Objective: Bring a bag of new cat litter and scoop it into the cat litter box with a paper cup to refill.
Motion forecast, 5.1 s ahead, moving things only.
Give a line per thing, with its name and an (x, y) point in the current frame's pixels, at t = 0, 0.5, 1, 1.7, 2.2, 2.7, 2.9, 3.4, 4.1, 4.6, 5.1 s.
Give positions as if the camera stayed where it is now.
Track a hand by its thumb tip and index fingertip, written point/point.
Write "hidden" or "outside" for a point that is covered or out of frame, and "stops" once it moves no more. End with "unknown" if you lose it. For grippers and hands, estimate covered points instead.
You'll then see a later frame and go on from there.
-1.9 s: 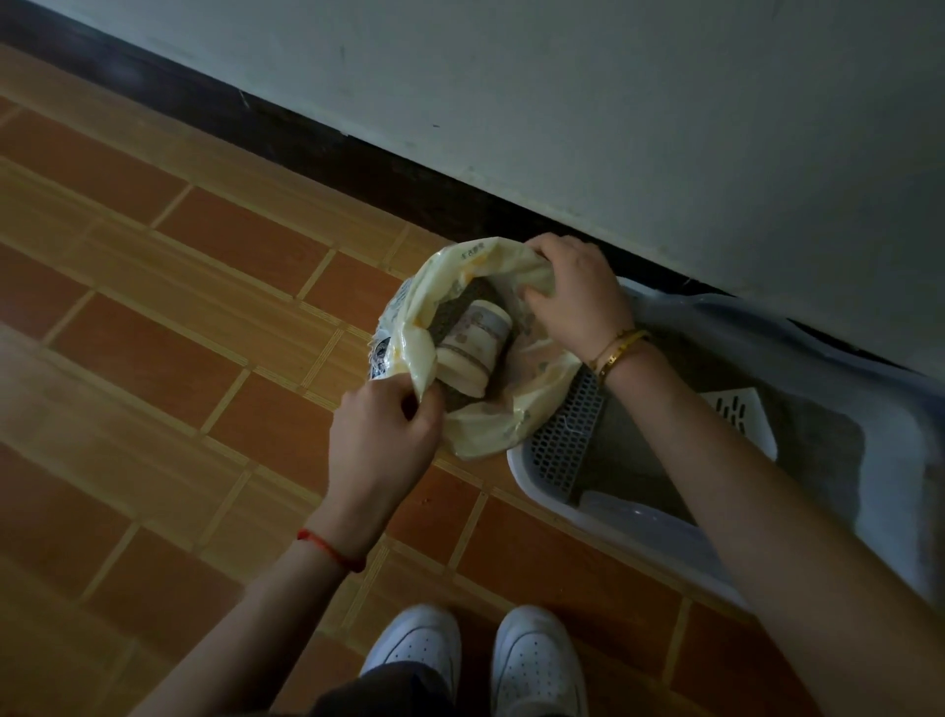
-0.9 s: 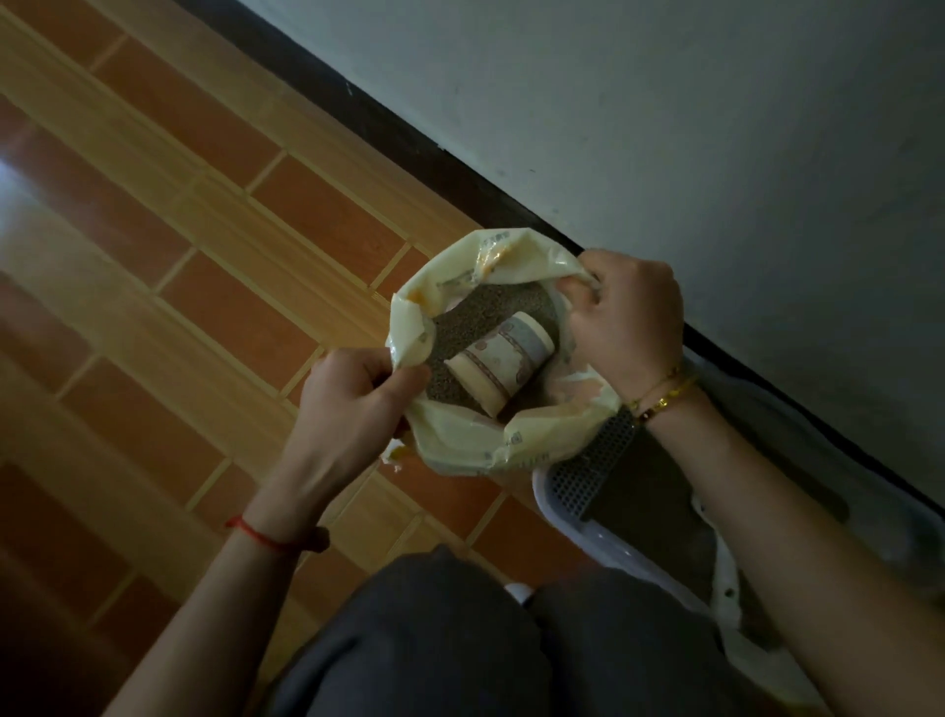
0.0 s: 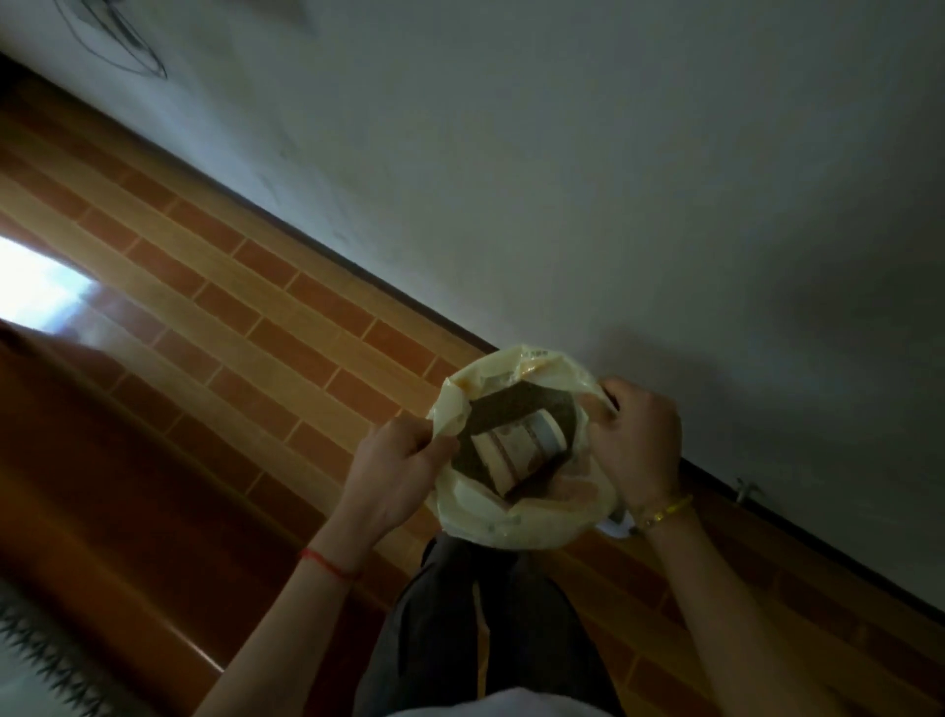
pale yellow cat litter bag: (521, 446) (597, 563) outside outside outside outside outside outside outside outside outside
patterned paper cup: (518, 449) (593, 556) outside outside outside outside outside outside outside outside outside
left hand: (454, 437)/(452, 467) (564, 516)/(528, 544) outside outside outside outside outside outside outside outside outside
right hand: (591, 397)/(605, 424) (732, 584)/(723, 624) outside outside outside outside outside outside outside outside outside

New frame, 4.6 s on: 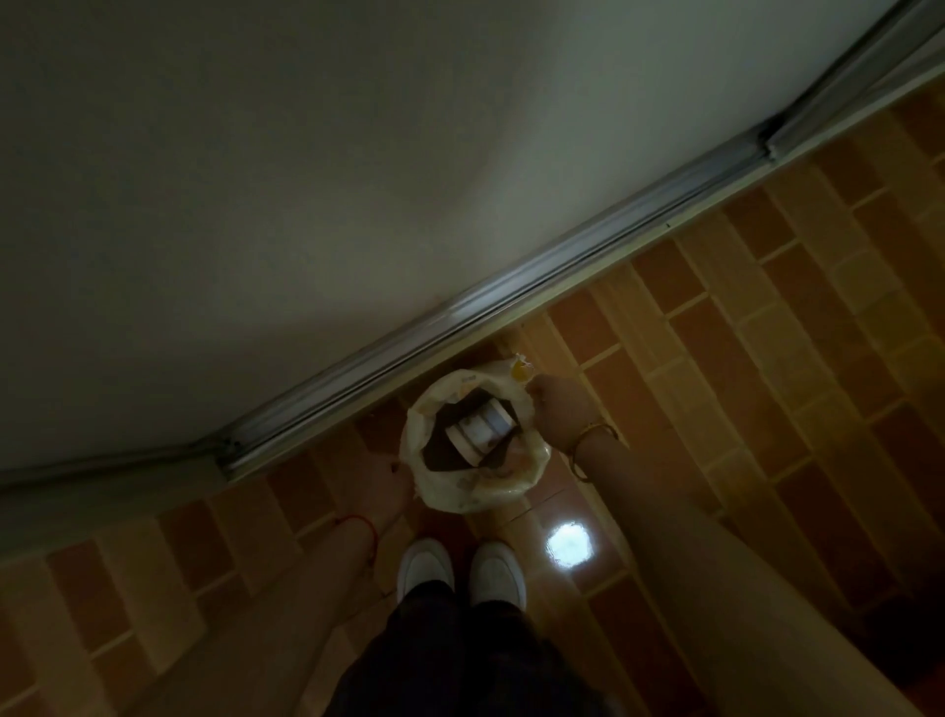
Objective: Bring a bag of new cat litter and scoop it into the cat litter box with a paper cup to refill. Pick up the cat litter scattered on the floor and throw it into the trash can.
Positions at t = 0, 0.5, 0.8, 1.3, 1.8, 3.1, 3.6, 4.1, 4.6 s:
left hand: (397, 463)/(408, 487) (399, 508)/(411, 499) outside/(204, 694) unknown
right hand: (536, 398)/(531, 387) (580, 438)/(572, 397) (726, 642)/(640, 503) unknown

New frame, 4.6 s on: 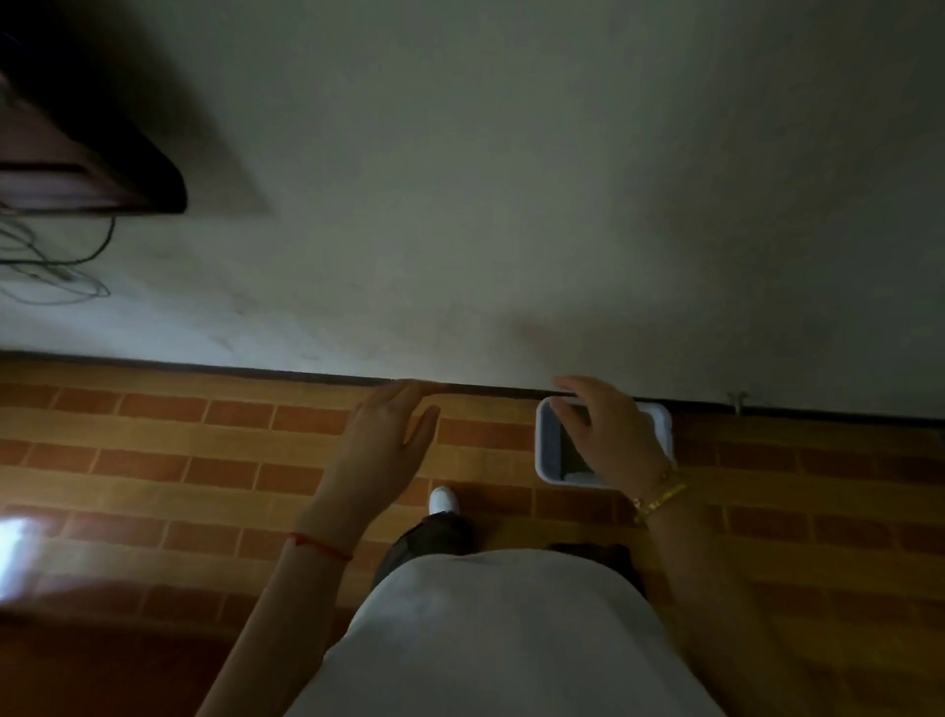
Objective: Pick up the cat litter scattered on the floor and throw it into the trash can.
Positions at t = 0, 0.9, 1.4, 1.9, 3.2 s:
loose cat litter granules: hidden hidden hidden (504, 435) (471, 440)
left hand: (434, 410)/(439, 389) (483, 376)/(495, 366) (487, 397)/(495, 393) (483, 402)/(494, 400) (471, 428)/(484, 429)
right hand: (554, 398)/(555, 378) (552, 421)/(558, 419) (526, 421)/(530, 426) (517, 423)/(524, 421) (501, 431)/(507, 429)

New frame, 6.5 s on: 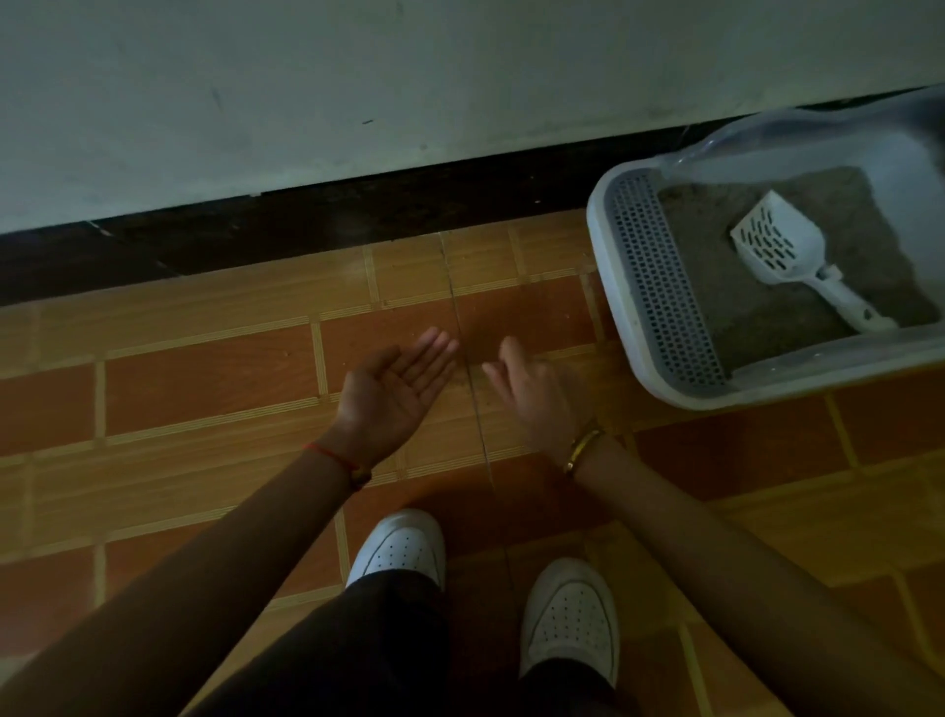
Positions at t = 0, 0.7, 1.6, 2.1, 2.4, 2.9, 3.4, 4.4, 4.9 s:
loose cat litter granules: (413, 381) (387, 401) (371, 409) (297, 419) (236, 453) (241, 451) (286, 431) (398, 386) (439, 374)
left hand: (407, 353)/(447, 342) (382, 369)/(420, 360) (366, 380)/(406, 368) (289, 394)/(325, 370) (223, 426)/(255, 393) (224, 427)/(260, 399) (270, 404)/(308, 379) (398, 355)/(433, 345) (442, 345)/(484, 339)
right hand: (488, 376)/(509, 371) (440, 358)/(461, 370) (453, 358)/(468, 381) (318, 335)/(332, 333) (264, 353)/(270, 322) (317, 377)/(318, 370) (372, 458)/(390, 444) (540, 313)/(564, 302) (572, 332)/(569, 320)

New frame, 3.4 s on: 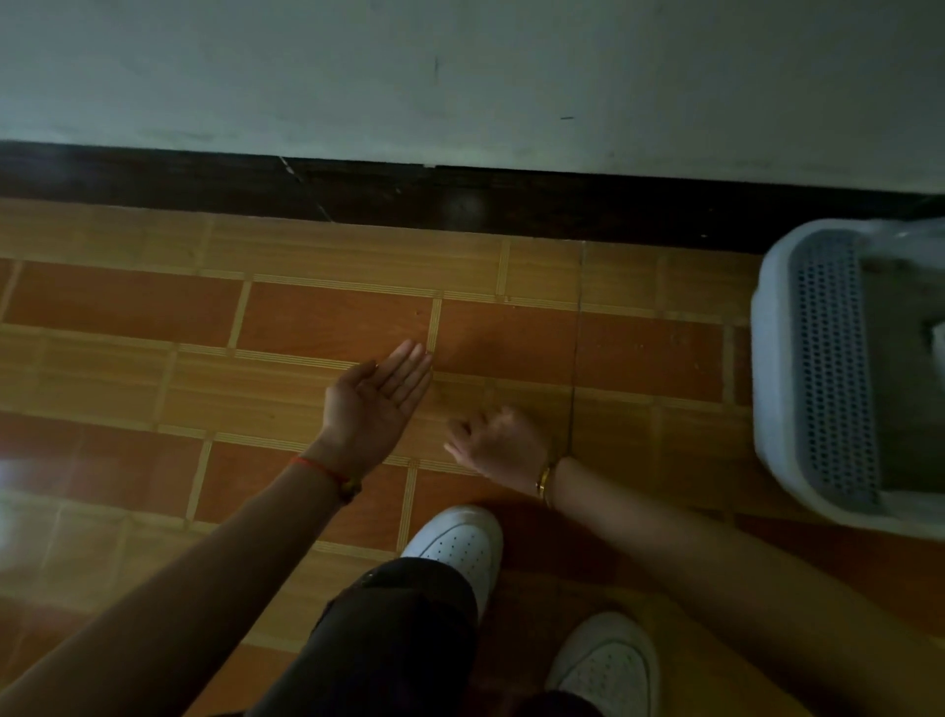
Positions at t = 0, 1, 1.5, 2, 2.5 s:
loose cat litter granules: (388, 395) (507, 387) (552, 389) (619, 402) (694, 417)
left hand: (382, 365)/(421, 352) (516, 357)/(554, 357) (563, 361)/(610, 367) unknown
right hand: (455, 444)/(475, 436) (670, 355)/(699, 350) (696, 383)/(696, 370) unknown

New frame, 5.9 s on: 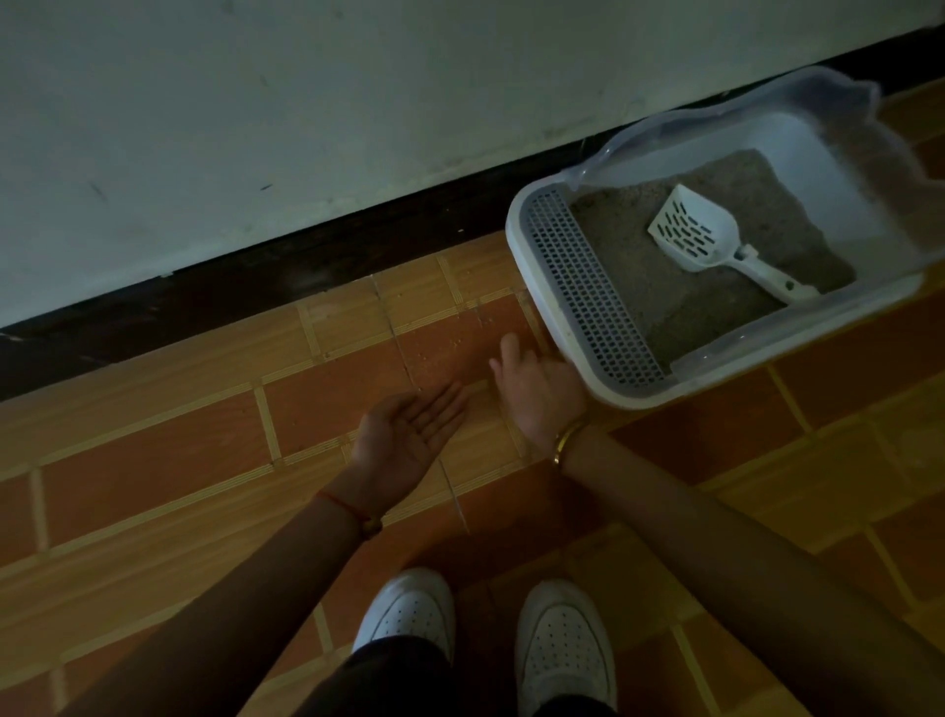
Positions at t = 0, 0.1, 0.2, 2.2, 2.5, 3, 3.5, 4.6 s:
loose cat litter granules: (424, 426) (412, 427) (405, 427) (368, 425) (351, 435) (365, 426) (412, 369) outside
left hand: (429, 399)/(461, 394) (417, 398)/(450, 390) (408, 399)/(443, 389) (368, 399)/(400, 389) (347, 407)/(380, 393) (357, 393)/(393, 383) (403, 339)/(446, 321) outside
right hand: (493, 386)/(510, 372) (487, 364)/(508, 357) (498, 363)/(513, 354) (409, 348)/(422, 326) (422, 343)/(416, 321) (366, 374)/(377, 381) (481, 297)/(469, 307) outside

